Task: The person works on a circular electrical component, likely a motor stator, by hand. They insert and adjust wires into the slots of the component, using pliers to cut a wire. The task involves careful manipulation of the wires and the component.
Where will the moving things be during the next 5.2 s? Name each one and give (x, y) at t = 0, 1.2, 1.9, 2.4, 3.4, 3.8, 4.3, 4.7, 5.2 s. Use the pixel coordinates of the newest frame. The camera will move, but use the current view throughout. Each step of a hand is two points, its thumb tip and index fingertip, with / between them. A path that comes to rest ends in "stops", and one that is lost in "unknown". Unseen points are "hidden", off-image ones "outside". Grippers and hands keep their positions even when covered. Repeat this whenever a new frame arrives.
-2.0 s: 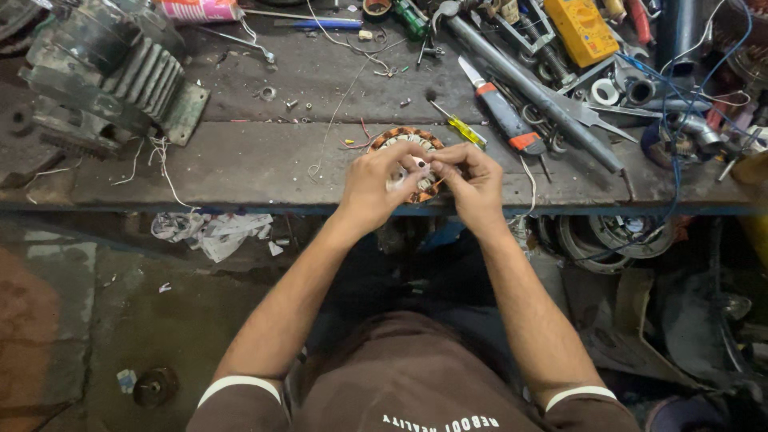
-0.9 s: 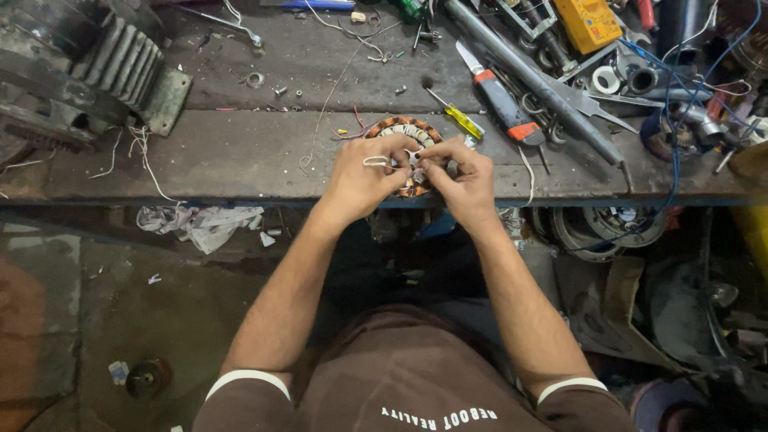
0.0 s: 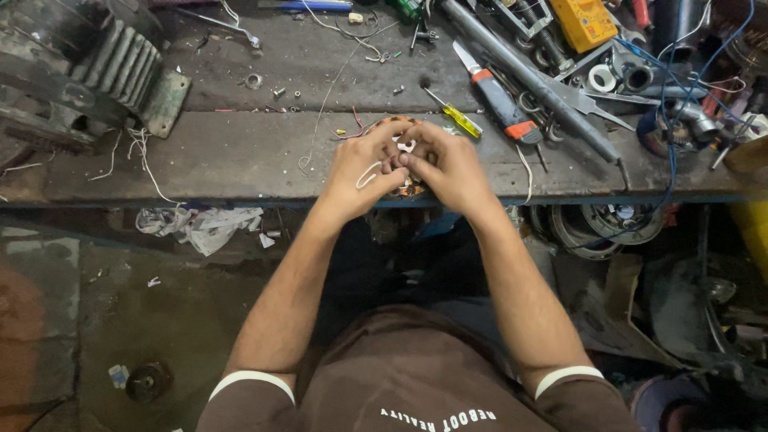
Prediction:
white binding string: (368, 175) (386, 186) (396, 183) (387, 179) hidden hidden (419, 215) (419, 224) (410, 191)
thin copper lacing wire: hidden hidden hidden hidden (433, 216) (442, 206) (442, 263) hidden hidden
left hand: (406, 172)/(409, 130) (403, 160)/(400, 158) (397, 147)/(402, 143) (407, 162)/(404, 154) (425, 190)/(448, 141) (423, 199)/(438, 133) (411, 172)/(401, 118) (417, 188)/(418, 161) (400, 193)/(416, 175)
right hand: (407, 161)/(408, 149) (430, 190)/(427, 175) (419, 198)/(417, 184) (413, 196)/(420, 180) (473, 217)/(472, 223) (488, 209)/(484, 215) (473, 276)/(475, 286) (450, 267)/(447, 271) (433, 232)/(436, 221)

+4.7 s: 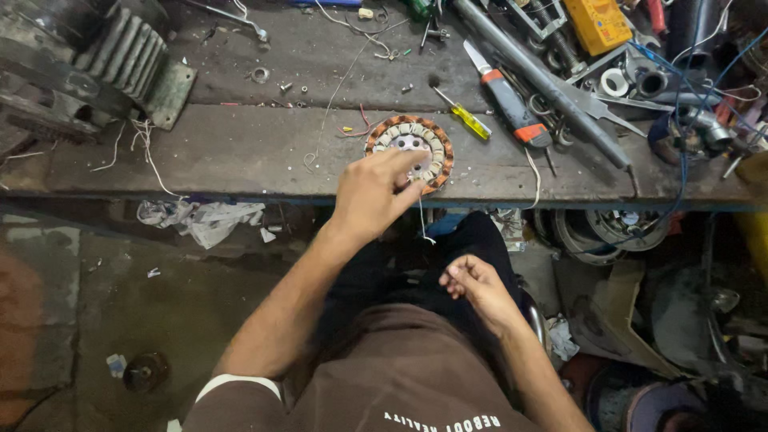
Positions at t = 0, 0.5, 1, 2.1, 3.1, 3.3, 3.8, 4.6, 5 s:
round copper-wound motor stator: (409, 154) (408, 151) (408, 156) (410, 150) (421, 148) (424, 142) (423, 145) (405, 158) (405, 158)
white binding string: (424, 223) (416, 190) (415, 207) (426, 205) (417, 216) (427, 208) (430, 215) (404, 221) (384, 199)
thin copper lacing wire: hidden hidden hidden (448, 310) hidden hidden hidden (438, 275) (430, 214)
left hand: (423, 187)/(425, 160) (406, 191)/(423, 174) (410, 187)/(415, 174) (414, 194)/(415, 176) (431, 209)/(428, 152) (437, 201)/(430, 145) (425, 202)/(431, 151) (429, 279)/(423, 272) (392, 216)/(381, 216)
right hand: (452, 267)/(449, 271) (437, 231)/(441, 220) (423, 217)/(420, 207) (463, 221)/(460, 252) (438, 247)/(428, 263) (457, 227)/(444, 244) (441, 262)/(433, 274) (448, 286)/(440, 277) (467, 222)/(460, 209)

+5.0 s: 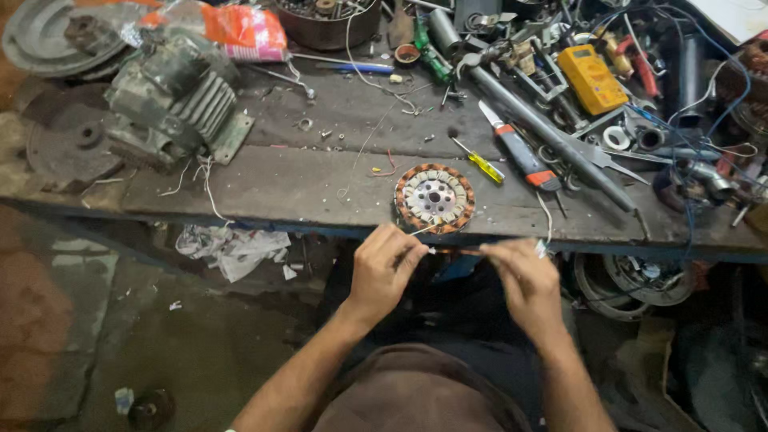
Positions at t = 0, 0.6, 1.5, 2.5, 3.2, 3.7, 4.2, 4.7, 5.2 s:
thin copper lacing wire: (457, 251) (445, 197) (443, 199) (446, 199) (447, 203) hidden hidden hidden hidden
left hand: (425, 249)/(415, 248) (401, 213)/(403, 215) (426, 203)/(423, 186) (407, 183)/(400, 171) (399, 180)/(397, 177) (400, 179)/(397, 176) (404, 184)/(398, 177) (405, 186)/(398, 178) (412, 199)/(406, 186)
right hand: (491, 259)/(484, 246) (451, 195)/(447, 190) (454, 197)/(461, 200) (452, 197)/(457, 200) (455, 194)/(463, 198) (442, 199)/(444, 196) (439, 194)/(445, 191) (438, 215)/(442, 210) (446, 249)/(444, 227)

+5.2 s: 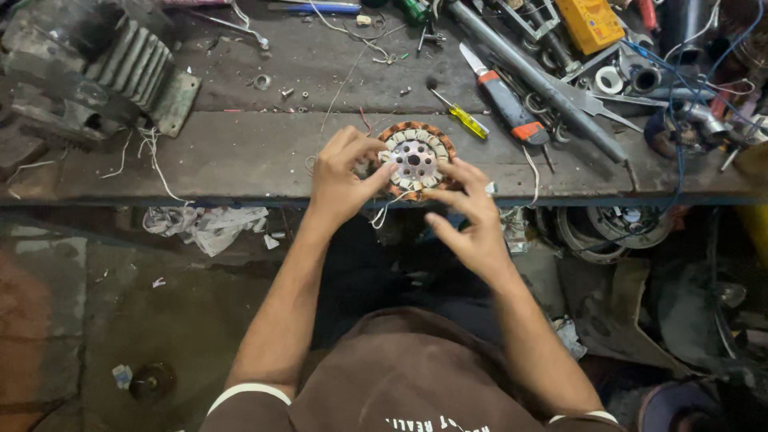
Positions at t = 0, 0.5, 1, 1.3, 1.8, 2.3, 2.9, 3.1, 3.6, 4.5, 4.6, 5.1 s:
white binding string: (382, 214) (414, 201) (422, 199) (427, 198) (433, 197) (436, 226) (436, 226) (436, 226) (471, 206) (431, 236) (434, 237) (438, 210)
thin copper lacing wire: hidden hidden (436, 207) (440, 205) (432, 262) (423, 280) hidden hidden hidden hidden hidden hidden
left hand: (392, 165)/(384, 150) (384, 208)/(379, 193) (433, 207)/(474, 187) (442, 179)/(473, 157) (409, 185)/(437, 159) (407, 186)/(414, 173) (422, 203)/(422, 188) (421, 204)/(422, 186) (426, 203)/(428, 186) (429, 206)/(427, 184) (427, 208)/(429, 184) (471, 261)/(483, 240)
right hand: (431, 218)/(428, 195) (424, 218)/(424, 207) (455, 222)/(454, 220) (465, 217)/(463, 214) (453, 269)/(451, 273) (436, 277)/(432, 280) (417, 299)/(415, 293) (414, 297)/(423, 307) (567, 252)/(523, 266) (476, 219)/(473, 252) (484, 220)/(483, 256) (473, 271)/(461, 255)

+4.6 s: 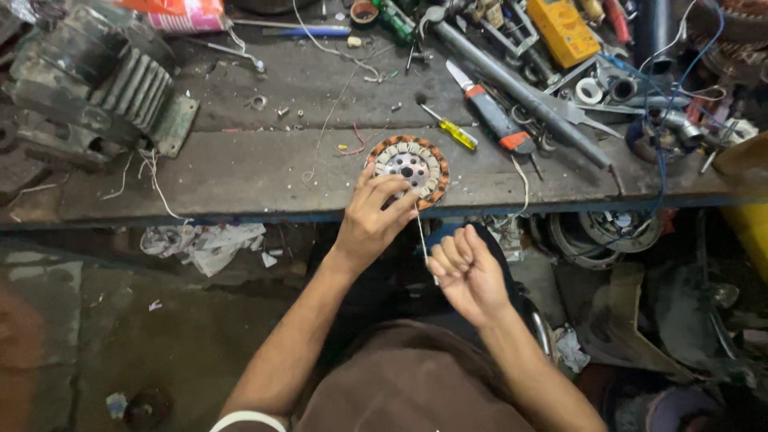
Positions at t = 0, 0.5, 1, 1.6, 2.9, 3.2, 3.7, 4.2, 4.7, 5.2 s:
white binding string: (424, 242) (429, 215) (431, 203) (423, 192) (412, 222) stops
thin copper lacing wire: hidden hidden hidden (436, 219) (415, 181) (415, 181) (415, 181) (415, 181) (416, 183) hidden
left hand: (416, 215)/(417, 193) (458, 263)/(468, 242) (462, 267)/(464, 254) (447, 239)/(437, 236) (400, 205)/(408, 196) (411, 188)/(410, 179) (426, 186)/(423, 180) (409, 187)/(409, 180) (403, 204)/(411, 195) (402, 206)/(409, 195)
right hand: (471, 226)/(472, 260) (463, 275)/(450, 260) (435, 285)/(426, 281) (448, 236)/(446, 217) (422, 179)/(424, 177) (422, 179)/(424, 177) (427, 177)/(431, 174) (423, 181)/(422, 177) (427, 180)/(424, 175) (417, 183)/(416, 178)

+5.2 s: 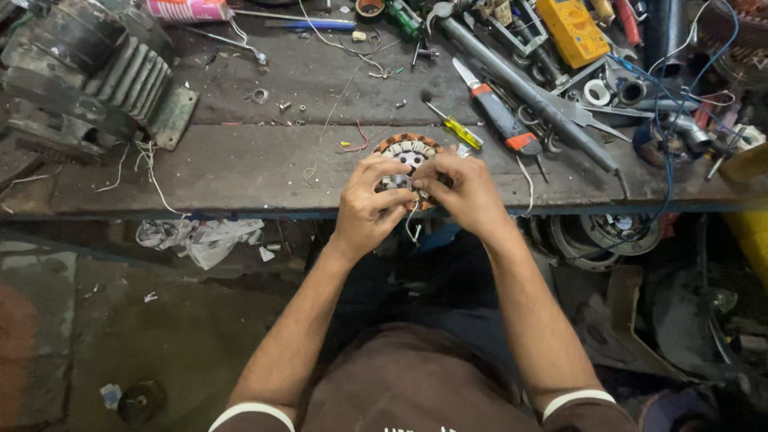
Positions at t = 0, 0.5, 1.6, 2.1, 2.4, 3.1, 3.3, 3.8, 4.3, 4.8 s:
white binding string: (412, 224) (412, 224) (412, 224) (412, 224) (425, 232) (425, 231) (435, 225) (417, 230) (424, 218) (417, 214)
left hand: (404, 206)/(412, 194) (407, 206)/(413, 194) (417, 189)/(412, 181) (419, 193)/(418, 185) (416, 182)/(415, 174) (420, 193)/(417, 186) (419, 190)/(416, 187) (418, 181)/(412, 177) (419, 183)/(411, 180) (420, 186)/(413, 185)
right hand: (420, 182)/(419, 177) (419, 187)/(416, 179) (429, 193)/(421, 182) (436, 195)/(430, 182) (436, 194)/(431, 184) (435, 198)/(432, 188) (430, 203)/(430, 192) (423, 210)/(434, 195) stops

